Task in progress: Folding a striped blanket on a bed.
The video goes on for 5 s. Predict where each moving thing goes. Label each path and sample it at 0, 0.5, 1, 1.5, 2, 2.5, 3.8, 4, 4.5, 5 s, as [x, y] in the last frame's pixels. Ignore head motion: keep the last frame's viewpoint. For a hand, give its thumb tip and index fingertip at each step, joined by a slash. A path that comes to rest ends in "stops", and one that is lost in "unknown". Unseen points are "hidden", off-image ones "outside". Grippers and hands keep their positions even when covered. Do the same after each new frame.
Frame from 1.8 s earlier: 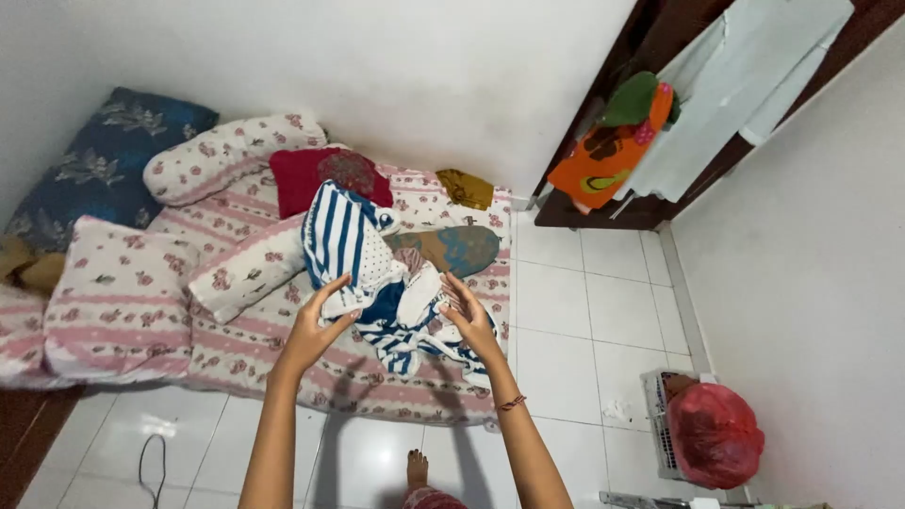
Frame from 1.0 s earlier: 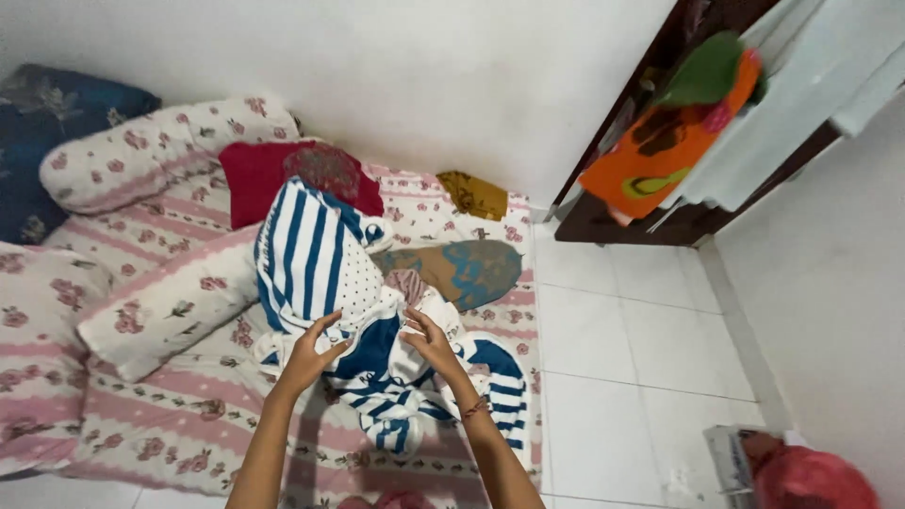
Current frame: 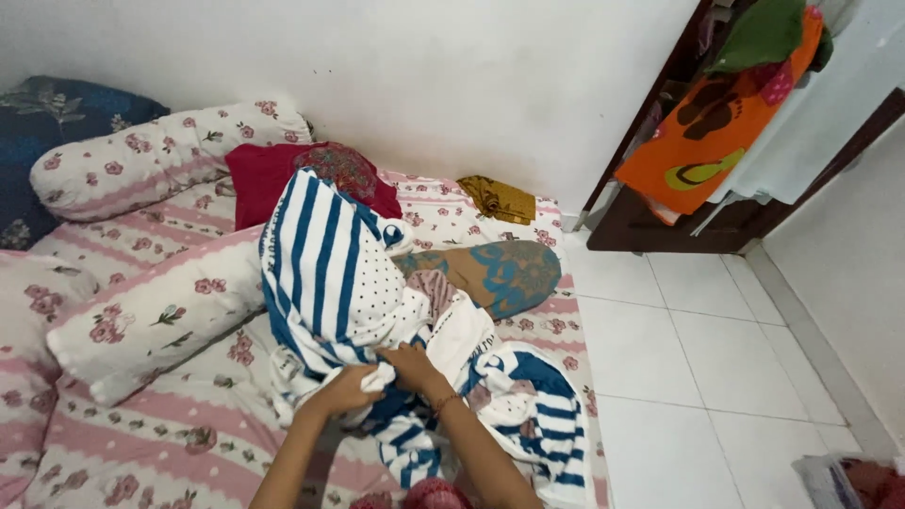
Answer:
left hand: [385, 394]/[382, 366] [288, 396]/[290, 370] outside unknown
right hand: [395, 376]/[374, 351] [428, 398]/[434, 391] [577, 418]/[584, 446] outside unknown

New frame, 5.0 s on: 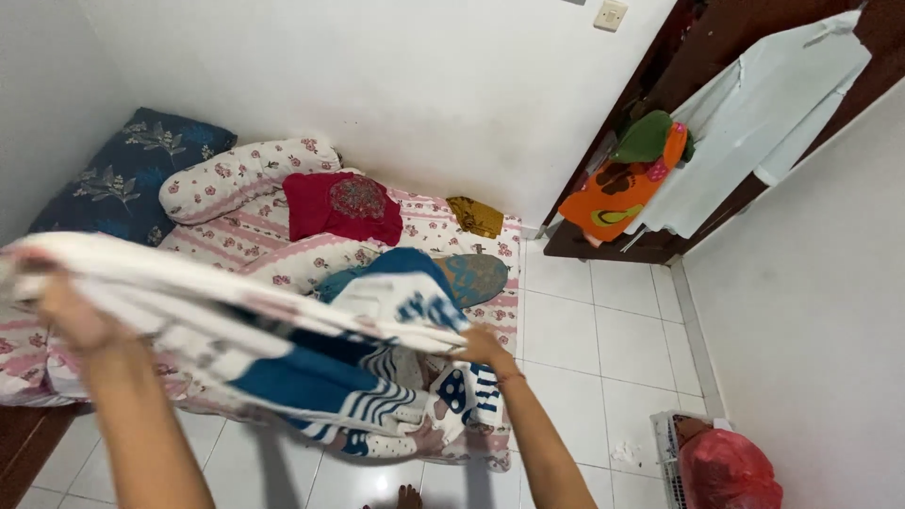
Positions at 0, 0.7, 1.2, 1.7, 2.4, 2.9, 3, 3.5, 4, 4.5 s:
blue and white striped blanket: [318, 353] [404, 365] [326, 331] [399, 365] [394, 374] [349, 356] [364, 366] [407, 377] [412, 387] [407, 387]
left hand: [58, 269]/[59, 246] [392, 329]/[393, 317] [183, 202]/[184, 196] [405, 315]/[410, 295] [393, 315]/[381, 305] [244, 241]/[268, 247] [269, 252]/[307, 276] [409, 361]/[412, 345] [374, 327]/[378, 308] [396, 361]/[408, 347]
right hand: [441, 358]/[451, 349] [408, 327]/[418, 336] [467, 401]/[474, 380] [420, 324]/[418, 322] [426, 391]/[424, 377] [459, 408]/[462, 394] [459, 370]/[465, 371] [442, 338]/[434, 318] [474, 326]/[457, 309] [423, 336]/[423, 314]

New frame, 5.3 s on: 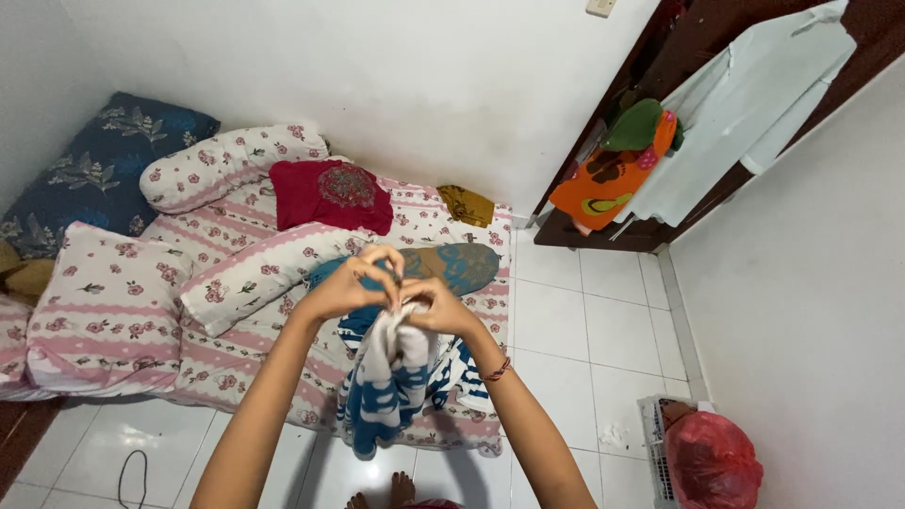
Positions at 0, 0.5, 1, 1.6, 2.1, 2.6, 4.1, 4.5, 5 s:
blue and white striped blanket: [396, 370] [405, 354] [405, 354] [405, 349] [410, 349] [420, 356] [423, 341] [422, 346] [409, 358]
left hand: [400, 306]/[397, 305] [407, 295]/[397, 292] [409, 299]/[409, 296] [374, 383]/[362, 382] [286, 434]/[271, 443] [268, 492]/[270, 483] [420, 247]/[418, 238] [419, 234]/[414, 246] [415, 244]/[412, 259]
right hand: [392, 322]/[392, 313] [404, 266]/[413, 260] [400, 268]/[410, 265] [443, 241]/[452, 242] [498, 218]/[500, 222] [539, 202]/[540, 207] [424, 244]/[429, 240] [413, 238]/[435, 225] [416, 275]/[423, 274]

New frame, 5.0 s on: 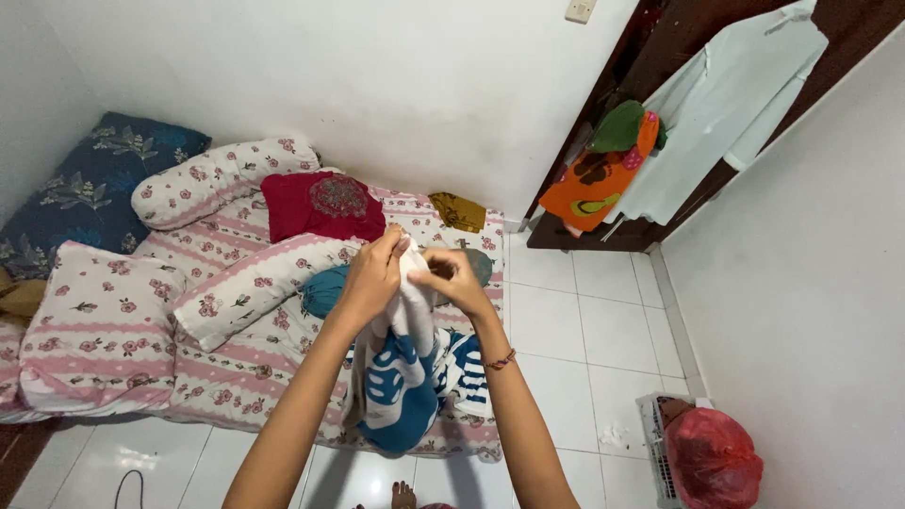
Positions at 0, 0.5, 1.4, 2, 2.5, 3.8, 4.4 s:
blue and white striped blanket: [403, 356] [377, 349] [352, 356] [381, 377] [409, 396] [350, 377] [353, 391]
left hand: [405, 244]/[403, 259] [321, 218]/[340, 227] [264, 210]/[294, 222] [348, 323]/[332, 299] [408, 382]/[405, 363] [292, 319]/[275, 327] [306, 352]/[299, 313]
right hand: [407, 275]/[414, 274] [409, 354]/[412, 349] [390, 401]/[412, 386] [410, 352]/[428, 354] [412, 370]/[399, 372] [395, 390]/[408, 391] [397, 398]/[423, 396]

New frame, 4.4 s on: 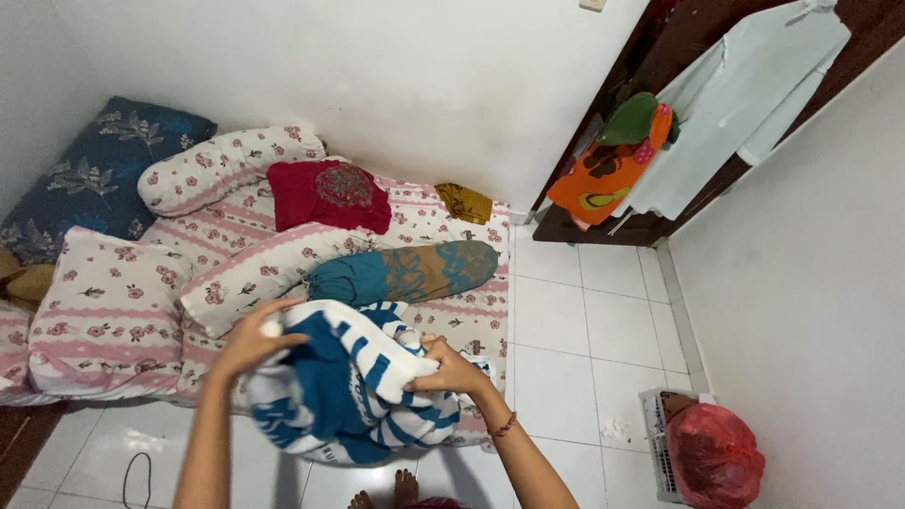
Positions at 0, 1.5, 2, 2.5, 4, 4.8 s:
blue and white striped blanket: [356, 382] [378, 417] [311, 432] outside outside outside
left hand: [309, 341]/[303, 303] [359, 385]/[351, 382] [251, 424]/[242, 420] outside outside outside
right hand: [401, 389]/[427, 389] [367, 411]/[361, 390] [280, 407]/[269, 400] outside outside outside

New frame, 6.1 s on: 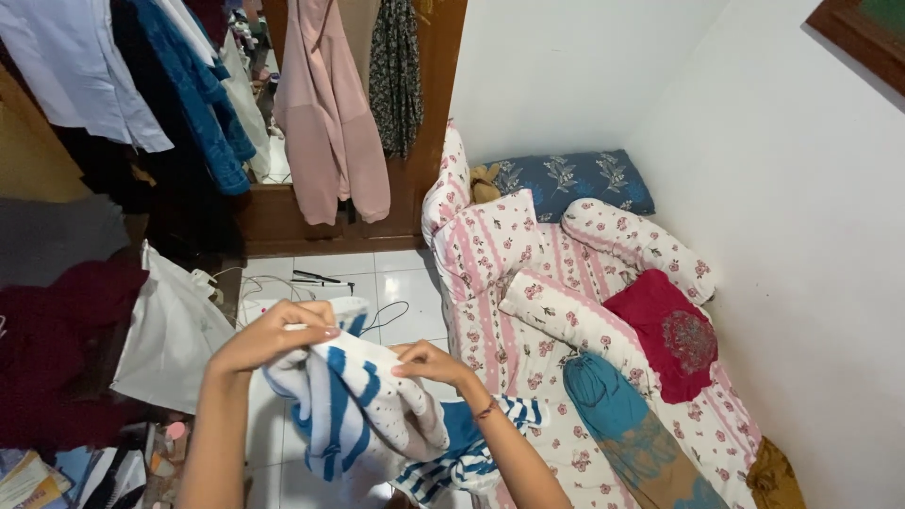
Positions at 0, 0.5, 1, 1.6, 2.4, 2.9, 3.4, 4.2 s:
blue and white striped blanket: [368, 403] [375, 408] [387, 407] [385, 400] [402, 412] [426, 400] [383, 367] [364, 368]
left hand: [336, 336]/[336, 353] [325, 317]/[317, 337] [342, 317]/[334, 338] [300, 307]/[298, 324] [402, 354]/[398, 333] [418, 321]/[424, 330] [327, 262]/[321, 278] [286, 264]/[278, 283]
right hand: [390, 373]/[392, 382] [425, 362]/[423, 369] [430, 370]/[438, 377] [447, 391]/[450, 390] [419, 359]/[422, 363] [421, 338]/[423, 345] [444, 361]/[467, 364] [440, 374]/[436, 363]

